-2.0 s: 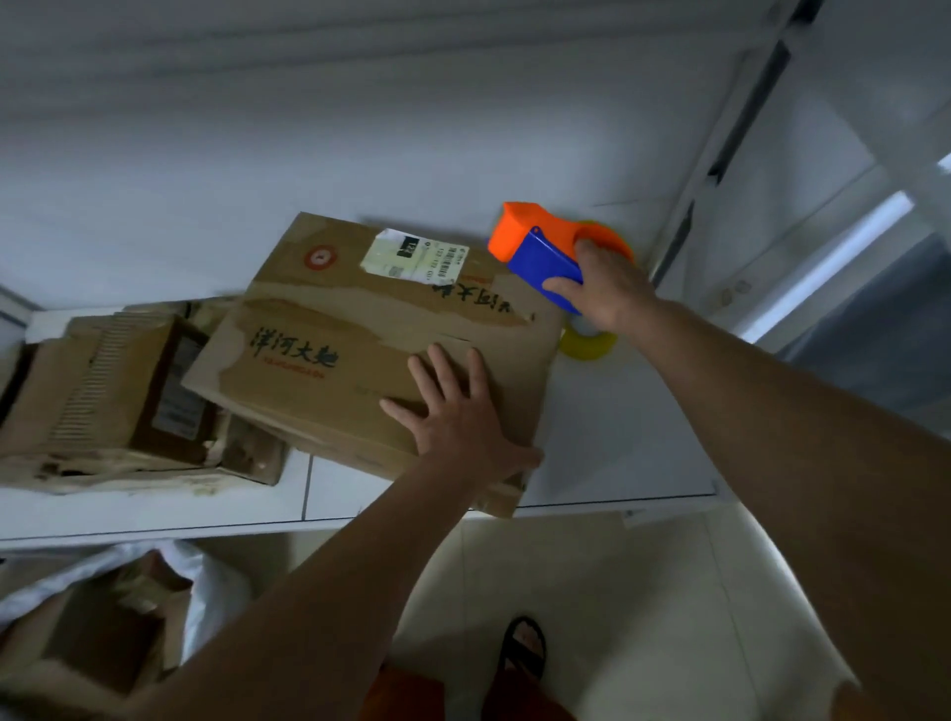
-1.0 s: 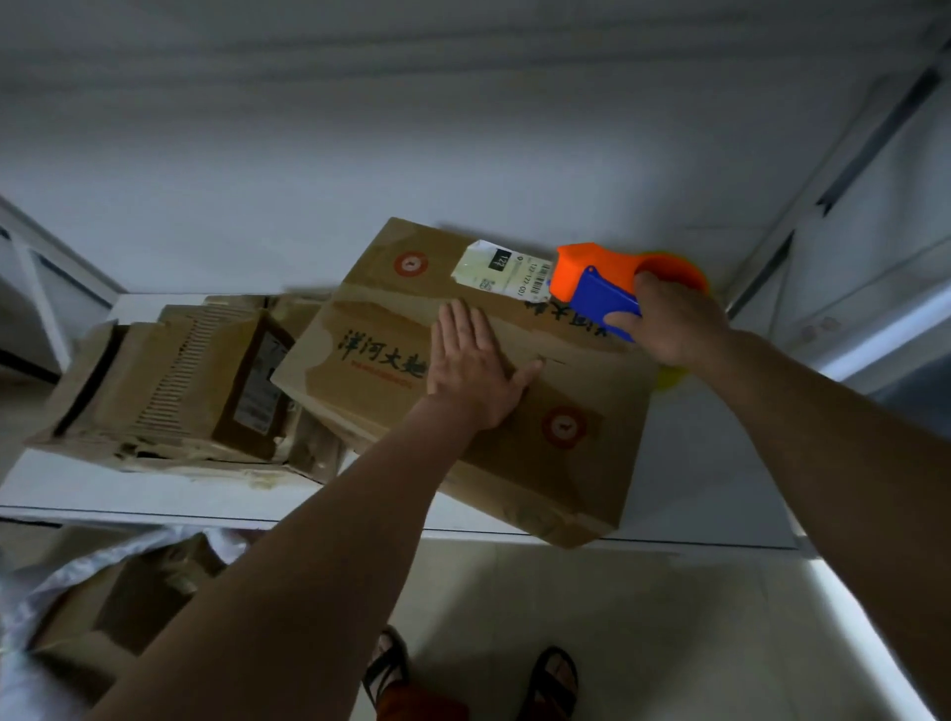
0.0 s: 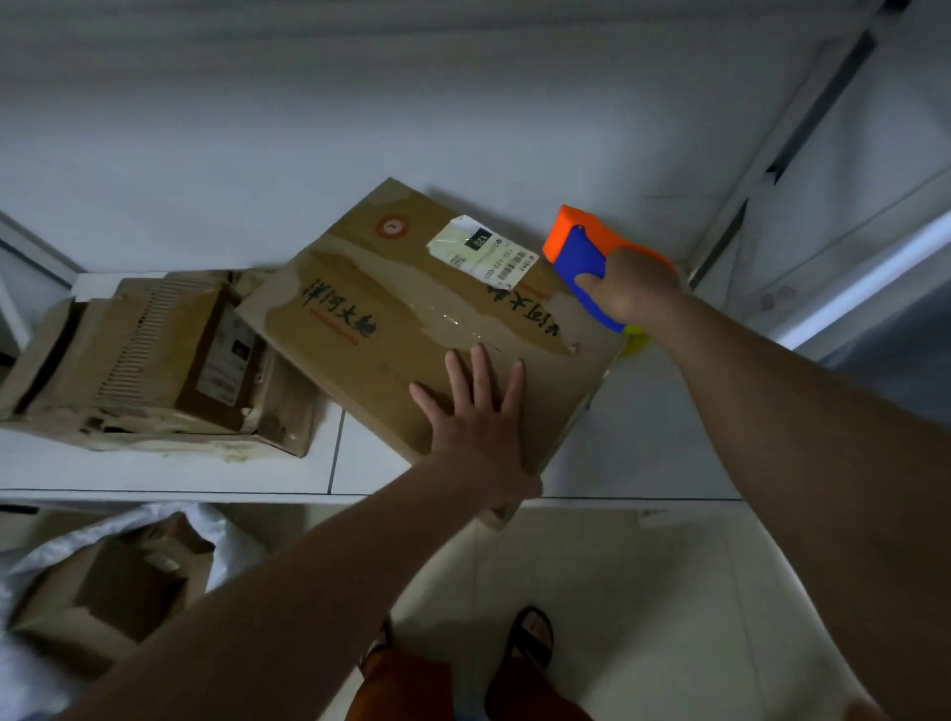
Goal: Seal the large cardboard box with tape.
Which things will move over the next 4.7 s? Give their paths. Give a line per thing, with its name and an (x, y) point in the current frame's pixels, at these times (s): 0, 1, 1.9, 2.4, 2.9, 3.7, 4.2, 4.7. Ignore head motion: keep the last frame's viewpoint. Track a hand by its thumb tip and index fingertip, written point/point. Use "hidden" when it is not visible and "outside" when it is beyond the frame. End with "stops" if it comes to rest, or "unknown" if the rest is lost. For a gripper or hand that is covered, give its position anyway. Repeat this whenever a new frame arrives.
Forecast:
orange and blue tape dispenser: (597, 265) (517, 349) (409, 394) (351, 429) (358, 438) (361, 433) (363, 433) (383, 445)
left hand: (543, 475)/(518, 355) (425, 486)/(472, 418) (323, 354)/(338, 361) (276, 402)/(273, 405) (270, 428)/(271, 429) (274, 433)/(277, 420) (294, 446)/(297, 425) (291, 452)/(293, 426)
right hand: (580, 272)/(617, 296) (502, 361)/(522, 349) (410, 409)/(416, 413) (322, 418)/(362, 435) (318, 432)/(365, 439) (327, 431)/(368, 429) (325, 431)/(368, 431) (340, 435)/(395, 443)

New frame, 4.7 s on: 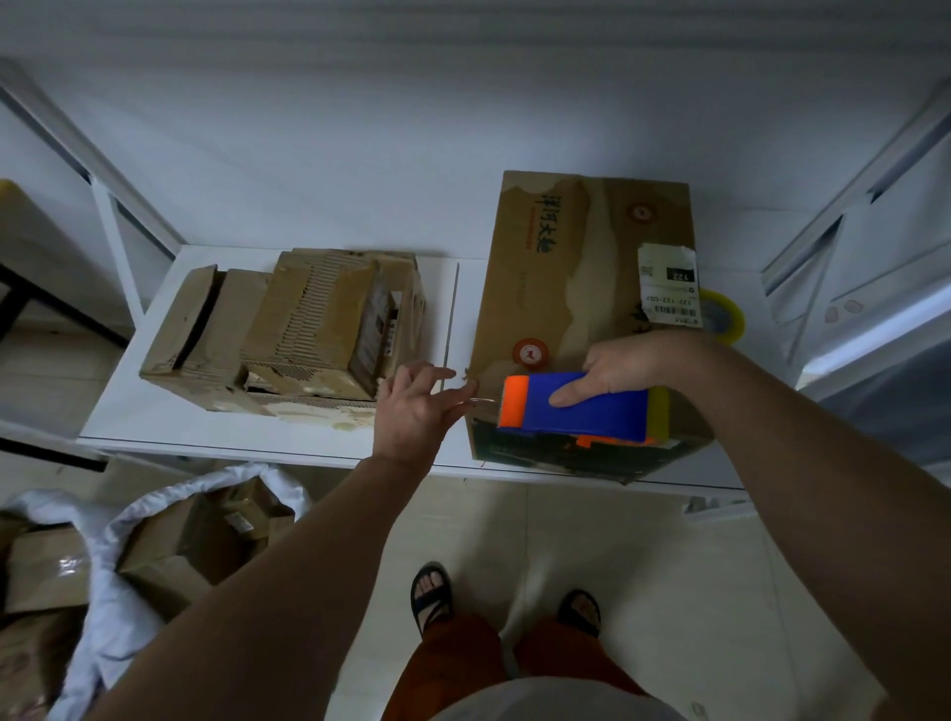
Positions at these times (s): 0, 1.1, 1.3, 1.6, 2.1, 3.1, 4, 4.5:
large printed cardboard box: (591, 305) (592, 304) (597, 303) (602, 303) (604, 306) stops
orange and blue tape dispenser: (584, 409) (702, 410) (709, 414) (711, 413) (777, 417) (835, 431) (838, 434) (874, 449)
left hand: (462, 415)/(465, 392) (491, 462)/(528, 389) (516, 457)/(533, 382) (577, 461)/(606, 392) (570, 460)/(604, 390) (629, 469)/(664, 397) (674, 480)/(710, 398) (738, 486)/(710, 396)
right hand: (550, 398)/(588, 409) (658, 399)/(692, 406) (675, 405)/(711, 412) (676, 406)/(709, 410) (746, 407)/(775, 415) (807, 420)/(831, 439) (821, 424)/(840, 443) (825, 438)/(878, 451)

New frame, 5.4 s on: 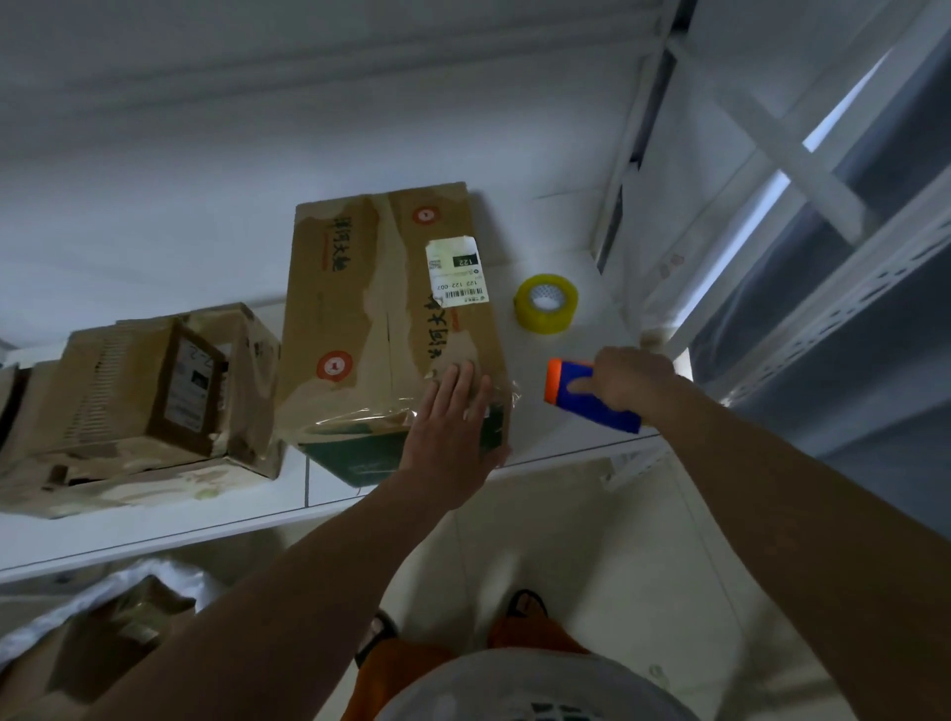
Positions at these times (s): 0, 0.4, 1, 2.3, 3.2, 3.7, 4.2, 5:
large printed cardboard box: (391, 312) (387, 311) (385, 306) (387, 309) (380, 306) (389, 296) (365, 314) (353, 312)
orange and blue tape dispenser: (594, 394) (500, 312) (417, 316) stops
left hand: (514, 441)/(487, 368) (483, 444)/(450, 376) (444, 447)/(422, 387) (378, 444)/(392, 378) (308, 389)/(273, 388) (287, 392)/(290, 389) (238, 370)/(231, 366) (396, 427)/(288, 386)
right hand: (571, 384)/(605, 388) (492, 328)/(521, 318) (510, 341)/(508, 335) (414, 407)/(442, 366) (464, 382)/(519, 358) (504, 357)/(502, 362) (438, 414)/(437, 424) (430, 311)/(439, 306)

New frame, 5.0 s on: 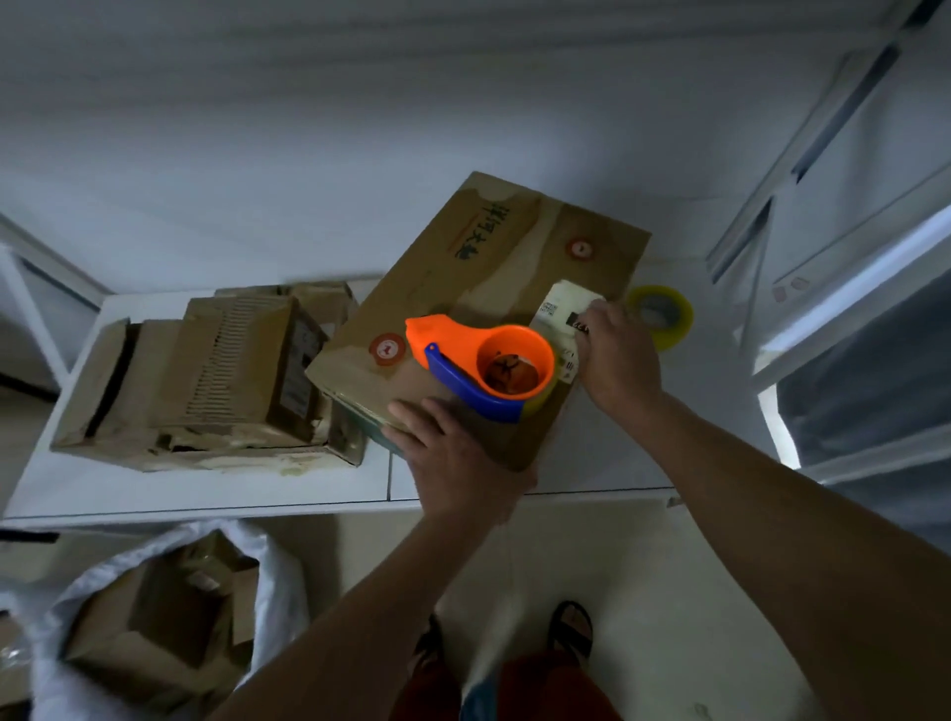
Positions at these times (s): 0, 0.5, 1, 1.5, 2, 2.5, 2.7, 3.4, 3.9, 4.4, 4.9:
large printed cardboard box: (487, 318) (494, 332) (524, 331) (500, 337) (486, 341) (487, 353) (498, 354) (499, 340) (490, 339) stops
orange and blue tape dispenser: (484, 366) (484, 366) (484, 366) (484, 366) (484, 366) (484, 366) (484, 366) (484, 366) (346, 233) (432, 330) (478, 358)
left hand: (540, 461)/(423, 396) (467, 497)/(410, 381) (431, 468)/(426, 373) (380, 405)/(366, 341) (664, 460)/(578, 370) (633, 504)/(598, 391) (590, 532)/(598, 410) (444, 491)/(487, 419) (352, 435)/(377, 431) (409, 406)/(419, 384) (445, 407)/(475, 375)
right hand: (580, 330)/(588, 325) (597, 296)/(622, 257) (637, 335)/(676, 295) (597, 406)/(641, 378) (631, 355)/(649, 367) (616, 310)/(652, 291) (642, 325)/(676, 328) (549, 345)/(573, 349) (384, 299)/(420, 297) (459, 359)/(498, 356) (502, 373)/(529, 395)

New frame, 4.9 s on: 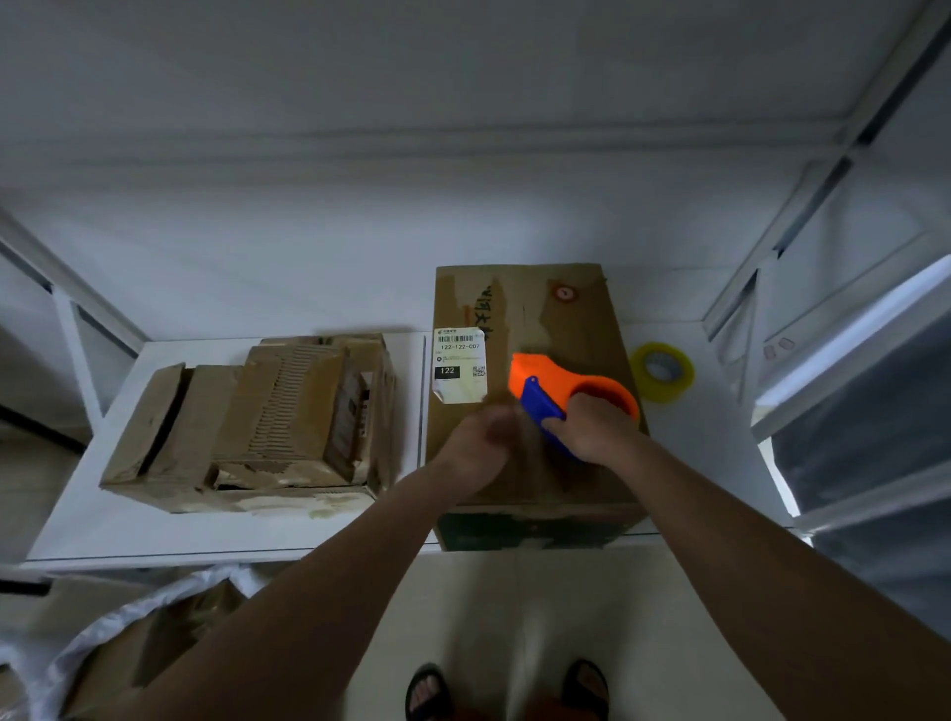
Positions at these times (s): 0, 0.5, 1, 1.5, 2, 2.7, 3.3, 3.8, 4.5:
orange and blue tape dispenser: (565, 397) (568, 423) (579, 443) (574, 460) (539, 476) (533, 504) (528, 495) stops
left hand: (497, 445)/(521, 417) (476, 417)/(507, 369) (490, 441)/(506, 408) (501, 454)/(516, 432) (462, 445)/(469, 443) (410, 490)/(411, 494) (409, 488)/(414, 489) (412, 490)/(404, 484) (443, 521)/(445, 494)
right hand: (545, 416)/(571, 435) (576, 453)/(586, 453) (591, 463)/(607, 469) (588, 482)/(599, 489) (523, 468)/(553, 481) (511, 498)/(538, 502) (495, 500)/(528, 487) stops

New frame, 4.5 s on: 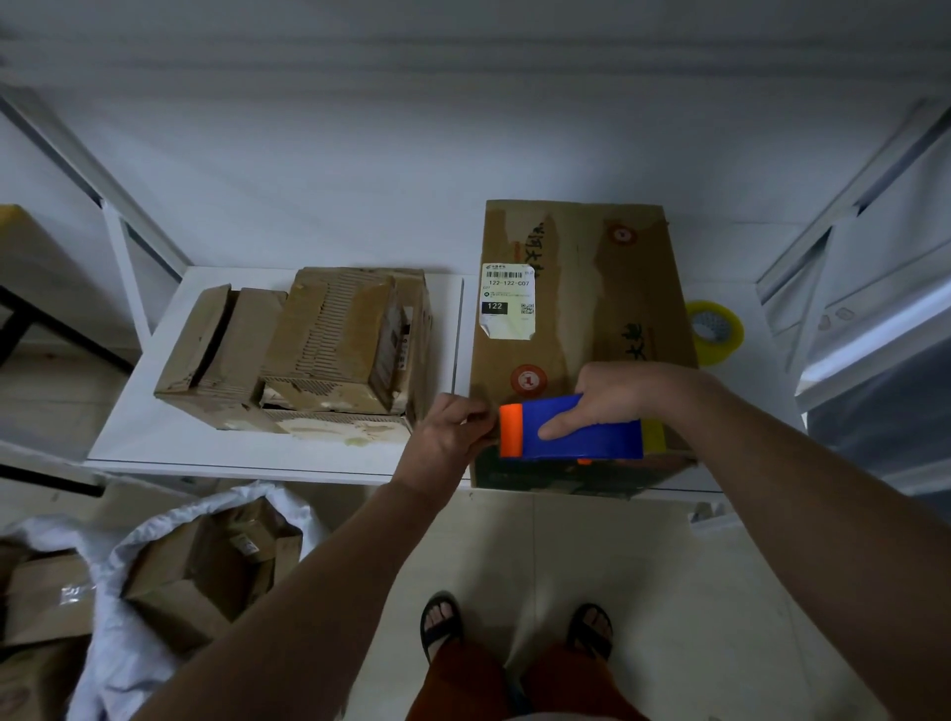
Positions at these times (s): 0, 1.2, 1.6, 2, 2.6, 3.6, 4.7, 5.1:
orange and blue tape dispenser: (580, 430) (719, 436) (719, 433) (793, 438) (802, 444) (854, 452) (831, 468) (705, 322)
left hand: (484, 451)/(490, 424) (519, 500)/(549, 425) (591, 498)/(618, 419) (600, 517)/(604, 431) (683, 451)/(681, 393) (729, 451)/(697, 380) (734, 453)/(683, 364) (711, 469)/(639, 380)
right hand: (539, 432)/(580, 428) (676, 454)/(695, 434) (684, 447)/(705, 427) (758, 454)/(769, 442) (780, 453)/(805, 450) (831, 457)/(867, 463) (818, 463)/(835, 449) (703, 338)/(726, 329)

